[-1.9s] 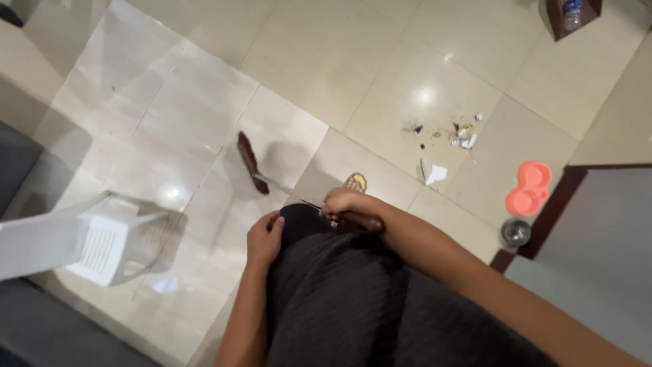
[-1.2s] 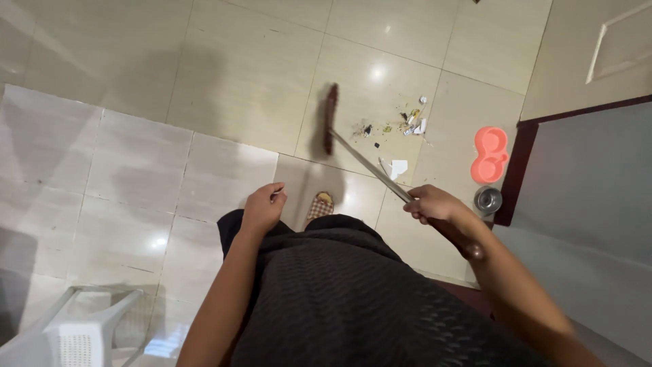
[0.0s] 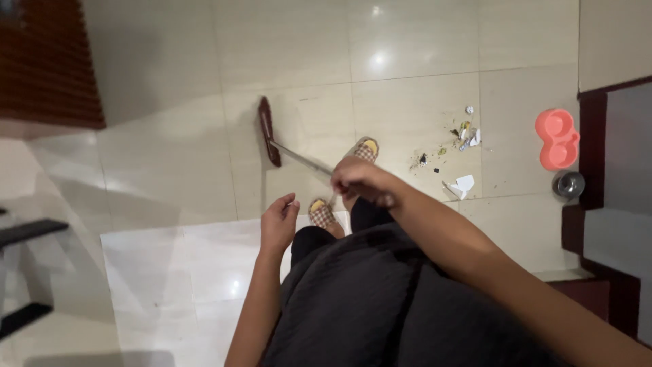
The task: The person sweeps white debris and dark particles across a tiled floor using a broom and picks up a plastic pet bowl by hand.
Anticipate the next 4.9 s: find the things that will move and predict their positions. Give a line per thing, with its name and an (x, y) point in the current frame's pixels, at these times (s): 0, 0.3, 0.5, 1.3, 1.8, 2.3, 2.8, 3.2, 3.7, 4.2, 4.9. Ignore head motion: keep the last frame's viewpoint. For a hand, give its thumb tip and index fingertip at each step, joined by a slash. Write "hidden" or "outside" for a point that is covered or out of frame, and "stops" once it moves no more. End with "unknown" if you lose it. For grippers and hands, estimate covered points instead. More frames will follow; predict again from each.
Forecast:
broom with metal handle and brown head: (321, 168) (406, 120) (472, 124) outside outside outside outside outside outside outside (624, 22)
left hand: (296, 202)/(292, 195) (319, 138)/(315, 132) (338, 96)/(335, 90) outside outside outside outside outside outside outside outside
right hand: (335, 178)/(333, 183) (438, 128)/(430, 134) (493, 136)/(488, 149) outside outside (539, 3)/(541, 9) outside outside outside outside (626, 14)/(613, 19)

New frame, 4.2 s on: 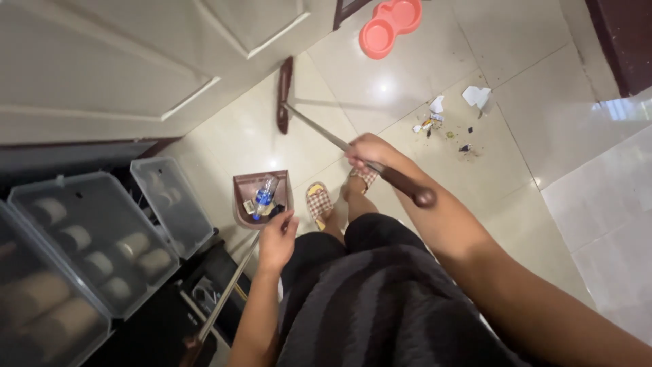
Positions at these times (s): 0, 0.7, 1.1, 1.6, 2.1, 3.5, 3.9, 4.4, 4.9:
broom with metal handle and brown head: (344, 146) (470, 163) (451, 128) (470, 135) outside (456, 72) (464, 80) (482, 49) (533, 58)
left hand: (295, 218)/(290, 211) (352, 162)/(345, 154) (370, 152)/(363, 145) (376, 121)/(371, 116) (347, 43)/(343, 38) (379, 39)/(374, 39) (395, 49)/(389, 49) (405, 53)/(399, 53) (441, 27)/(437, 24)
right hand: (351, 154)/(356, 161) (476, 173)/(467, 171) (454, 134)/(455, 142) (473, 145)/(464, 144) (458, 9)/(458, 12) (458, 84)/(454, 93) (463, 91)/(455, 87) (479, 55)/(483, 66) (529, 73)/(520, 72)

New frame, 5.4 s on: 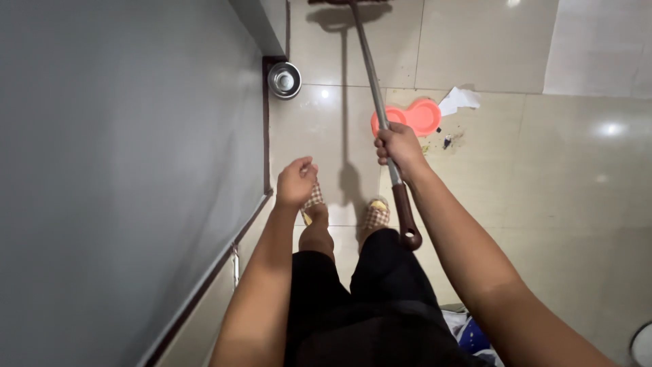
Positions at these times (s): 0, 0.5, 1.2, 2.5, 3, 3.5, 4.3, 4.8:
broom with metal handle and brown head: (381, 114) (369, 112) (370, 119) (377, 116) (372, 119) (367, 116) (358, 118) (361, 120)
pink plastic double pet bowl: (406, 119) (406, 119) (404, 120) (326, 79) (328, 96) (328, 115) stops
stainless steel pet bowl: (284, 80) (284, 80) (284, 80) (284, 80) (284, 80) (284, 80) (310, 103) (316, 128)
left hand: (315, 167)/(311, 161) (330, 133)/(324, 130) (380, 126)/(369, 130) (316, 108)/(318, 108) (318, 113)/(310, 105) (299, 110)/(281, 100) (298, 114)/(296, 112) (301, 126)/(297, 124)
right hand: (379, 133)/(380, 134) (369, 140)/(373, 144) (373, 148)/(373, 142) (376, 118)/(375, 115) (371, 120)/(370, 116) (367, 122)/(365, 118) (353, 118)/(351, 117) (357, 118)/(355, 118)

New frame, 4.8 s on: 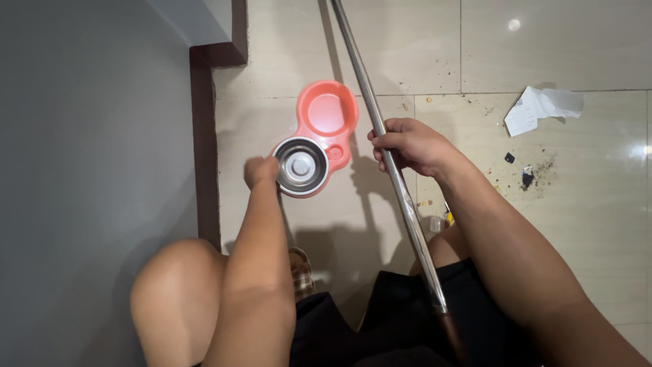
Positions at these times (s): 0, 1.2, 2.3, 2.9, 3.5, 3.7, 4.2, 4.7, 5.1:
broom with metal handle and brown head: (385, 143) (438, 107) outside outside (528, 144) outside outside outside hidden
pink plastic double pet bowl: (318, 138) (314, 132) outside outside outside outside outside outside hidden
stainless steel pet bowl: (301, 166) (293, 162) outside outside outside outside (50, 351) outside outside
left hand: (273, 165)/(268, 163) (266, 175)/(256, 171) outside outside outside outside outside outside outside
right hand: (375, 139)/(371, 139) (447, 86)/(414, 77) (358, 323)/(312, 277) (571, 170)/(545, 183) (417, 101)/(426, 142) outside/(590, 135) outside outside unknown

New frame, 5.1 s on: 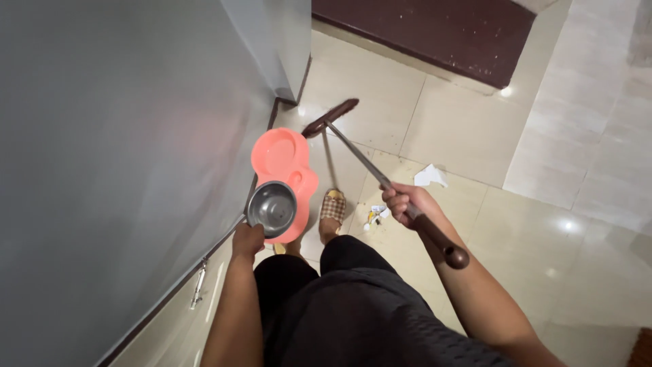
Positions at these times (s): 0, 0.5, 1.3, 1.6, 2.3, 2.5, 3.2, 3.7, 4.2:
broom with metal handle and brown head: (381, 178) (371, 143) (405, 184) (392, 199) (346, 214) (332, 213) (392, 240) (400, 234) (379, 210)
pink plastic double pet bowl: (283, 183) (277, 200) (270, 218) (267, 213) (258, 204) (262, 205) (263, 190) (285, 184) (283, 181)
stainless steel pet bowl: (271, 209) (266, 225) (259, 241) (258, 239) (249, 236) (253, 235) (252, 221) (270, 211) (268, 210)
left hand: (258, 226)/(261, 229) (252, 247)/(256, 253) (246, 264)/(249, 273) (246, 264)/(249, 268) (242, 260)/(250, 263) (244, 257)/(251, 260) (242, 243)/(249, 246) (259, 231)/(264, 237) (256, 230)/(263, 235)
right hand: (393, 183)/(390, 188) (370, 154)/(375, 162) (420, 205)/(415, 193) (403, 220)/(402, 212) (359, 231)/(350, 218) (340, 226)/(330, 219) (402, 259)/(393, 250) (411, 252)/(415, 257) (385, 222)/(379, 222)

